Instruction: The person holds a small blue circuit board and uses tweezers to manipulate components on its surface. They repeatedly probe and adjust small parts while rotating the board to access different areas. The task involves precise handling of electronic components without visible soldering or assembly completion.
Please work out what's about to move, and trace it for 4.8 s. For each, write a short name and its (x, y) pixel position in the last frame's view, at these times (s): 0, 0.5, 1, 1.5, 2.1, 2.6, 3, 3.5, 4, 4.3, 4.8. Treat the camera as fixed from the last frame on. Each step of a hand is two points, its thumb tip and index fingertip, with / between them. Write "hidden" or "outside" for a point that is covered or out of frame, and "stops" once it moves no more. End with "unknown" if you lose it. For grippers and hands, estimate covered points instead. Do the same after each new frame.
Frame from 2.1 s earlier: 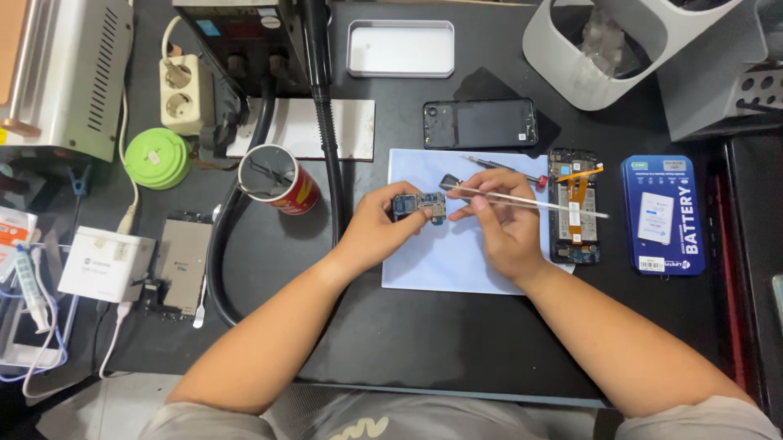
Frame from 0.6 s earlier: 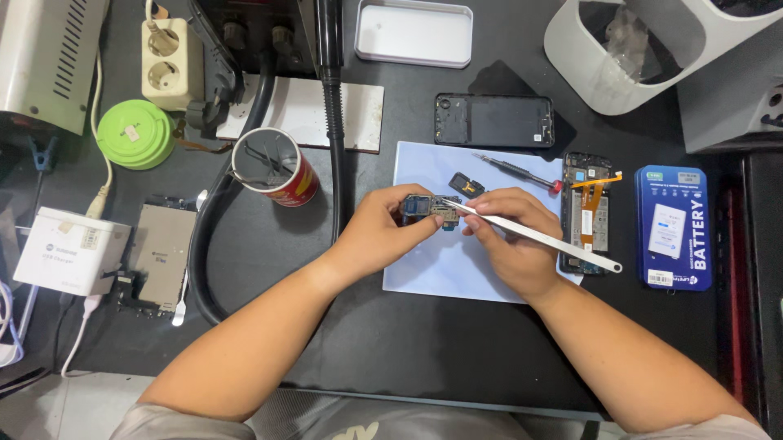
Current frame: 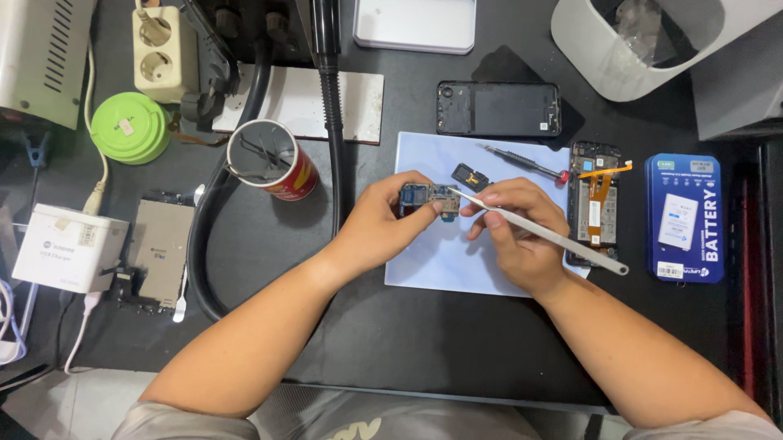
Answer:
right hand: (490, 214)/(487, 200) (491, 205)/(494, 192) (477, 218)/(485, 206) (475, 221)/(482, 208) (475, 221)/(481, 211) stops

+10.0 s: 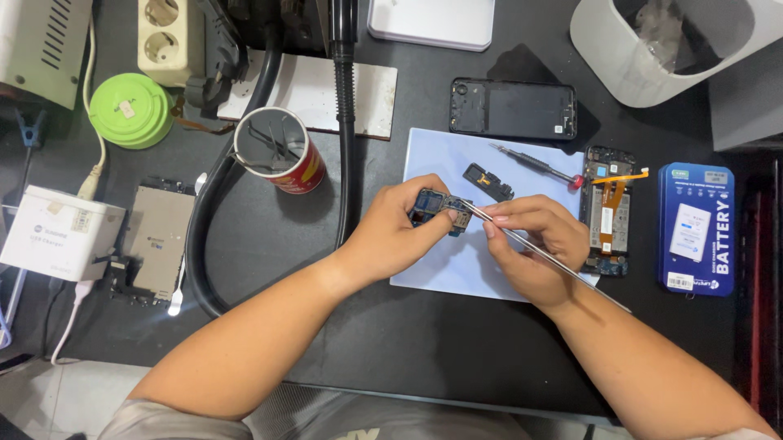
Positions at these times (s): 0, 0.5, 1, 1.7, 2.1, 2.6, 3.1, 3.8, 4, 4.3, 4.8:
left hand: (456, 215)/(451, 218) (457, 214)/(453, 216) (458, 217)/(462, 204) (454, 219)/(449, 209) (458, 219)/(453, 220) stops

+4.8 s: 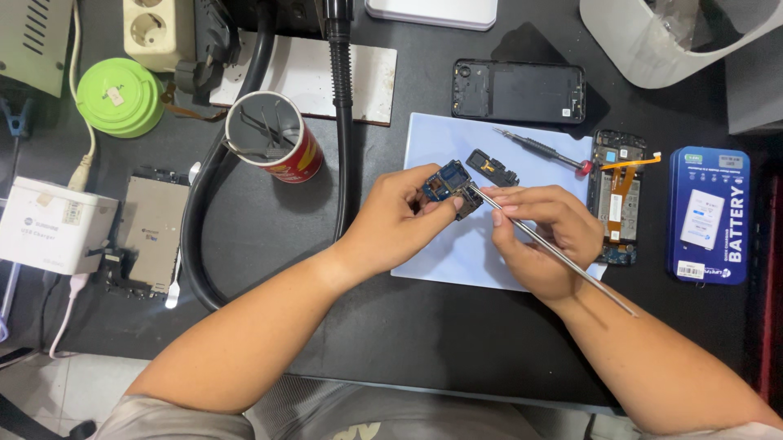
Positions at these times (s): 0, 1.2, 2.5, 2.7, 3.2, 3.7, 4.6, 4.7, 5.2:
small blue circuit board: (451, 188) (453, 173) (449, 167) (427, 141) (440, 131) (464, 149) (477, 183) (474, 191) (491, 188)
long metal tweezers: (553, 251) (553, 252) (597, 264) (579, 187) (477, 201) (490, 208) (489, 216) stops
left hand: (461, 205)/(458, 204) (456, 193)/(457, 188) (447, 183)/(448, 183) (431, 157)/(429, 152) (433, 146)/(429, 126) (449, 168)/(446, 142) (464, 201)/(487, 163) (467, 200)/(483, 153) (472, 216)/(479, 161)
right hand: (494, 214)/(505, 212) (494, 209)/(512, 205) (560, 202)/(558, 194) (559, 199)/(575, 171) (471, 206)/(468, 191) (469, 207)/(465, 188) (497, 216)/(531, 195) (501, 207)/(530, 171) (515, 199)/(525, 164)

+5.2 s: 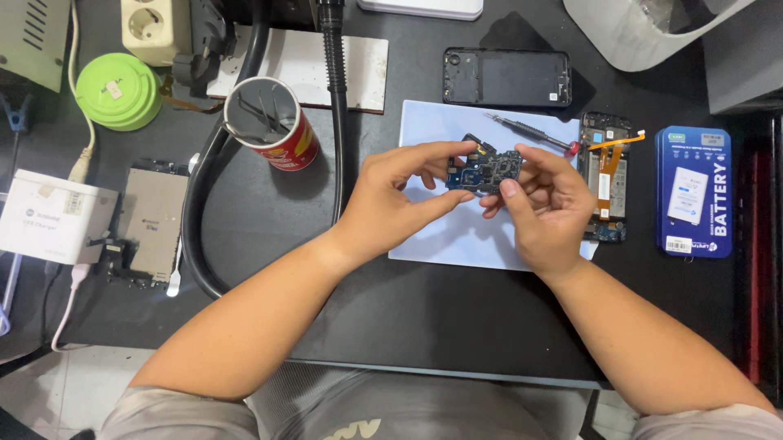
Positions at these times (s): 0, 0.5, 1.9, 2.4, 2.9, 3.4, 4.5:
small blue circuit board: (485, 172) (483, 173) (475, 159) (468, 156) (466, 162) stops
left hand: (467, 199)/(472, 145) (463, 199)/(468, 146) (458, 190)/(460, 131) (457, 187)/(452, 126) stops
right hand: (508, 184)/(517, 149) (504, 184)/(516, 152) (485, 190)/(513, 141) (478, 186)/(505, 142) (475, 193)/(504, 149) stops

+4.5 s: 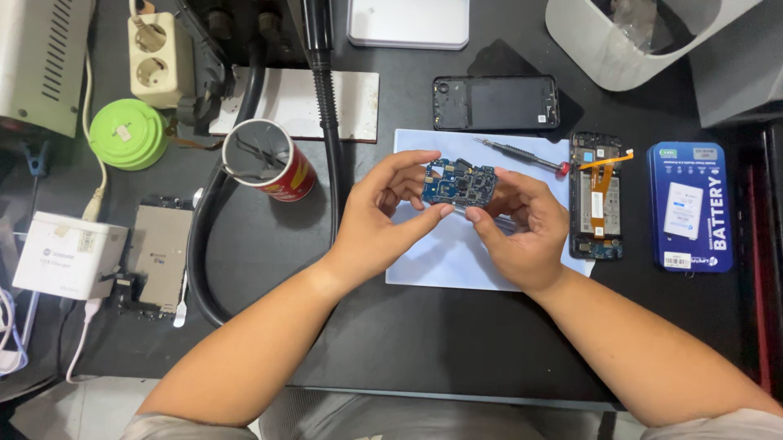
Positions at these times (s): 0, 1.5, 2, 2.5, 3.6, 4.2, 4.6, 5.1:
small blue circuit board: (460, 185) (452, 182) (454, 187) (454, 186) (447, 186) (466, 211) (457, 188) (452, 200)
left hand: (447, 213)/(439, 155) (441, 213)/(431, 155) (444, 216)/(435, 162) (440, 209)/(435, 161) (447, 213)/(445, 157) (445, 222)/(462, 188) (446, 212)/(436, 157) (452, 229)/(455, 177)
right hand: (471, 212)/(498, 171) (463, 207)/(489, 164) (466, 215)/(490, 174) (465, 216)/(490, 169) (457, 223)/(463, 181) (461, 224)/(459, 198) (479, 197)/(472, 185) (475, 208)/(477, 176)

